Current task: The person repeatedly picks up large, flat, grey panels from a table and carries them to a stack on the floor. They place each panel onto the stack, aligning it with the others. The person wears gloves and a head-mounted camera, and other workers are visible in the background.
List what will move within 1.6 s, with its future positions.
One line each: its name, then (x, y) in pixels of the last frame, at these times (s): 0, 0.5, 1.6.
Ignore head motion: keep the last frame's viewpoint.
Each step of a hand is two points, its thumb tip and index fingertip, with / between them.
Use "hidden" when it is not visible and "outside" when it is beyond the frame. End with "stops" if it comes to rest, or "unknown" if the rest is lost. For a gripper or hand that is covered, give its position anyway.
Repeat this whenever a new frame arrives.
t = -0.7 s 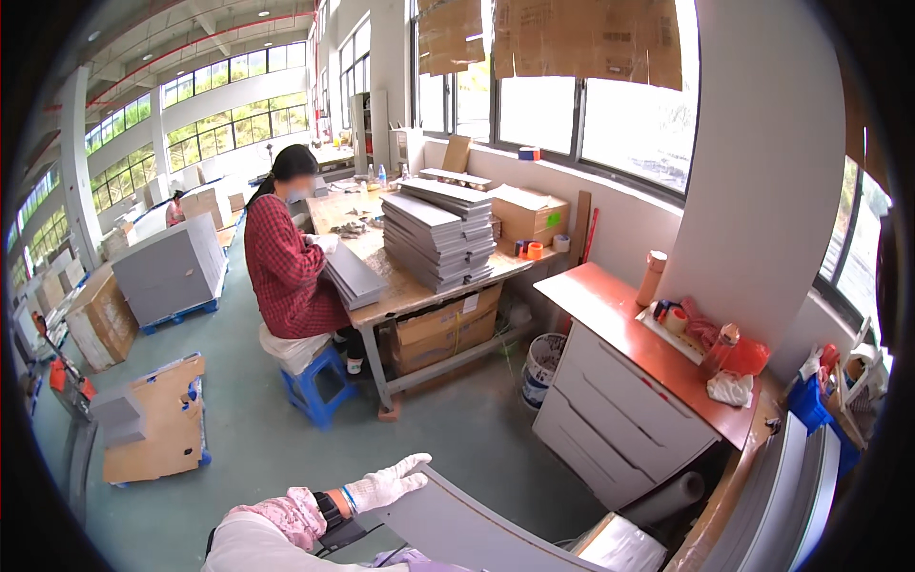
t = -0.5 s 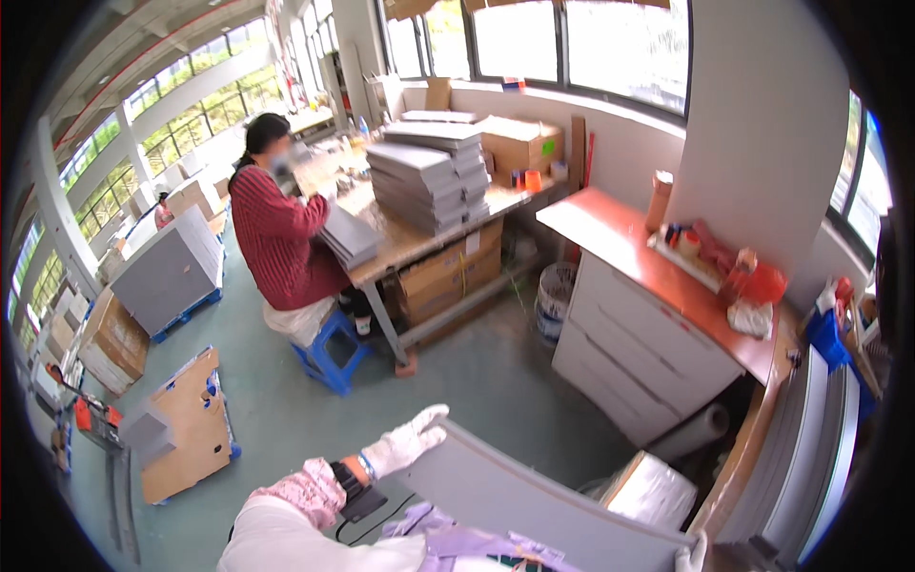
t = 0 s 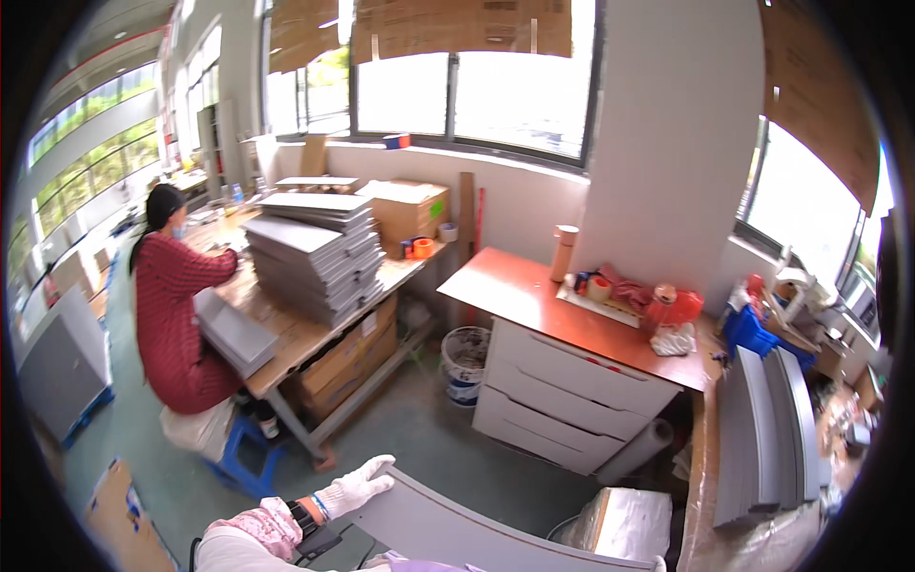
long flat grey panel: (486, 546) outside hidden
left hand: (390, 484)/(392, 464) (443, 484)/(462, 460) unknown
right hand: outside/(657, 557) outside unknown

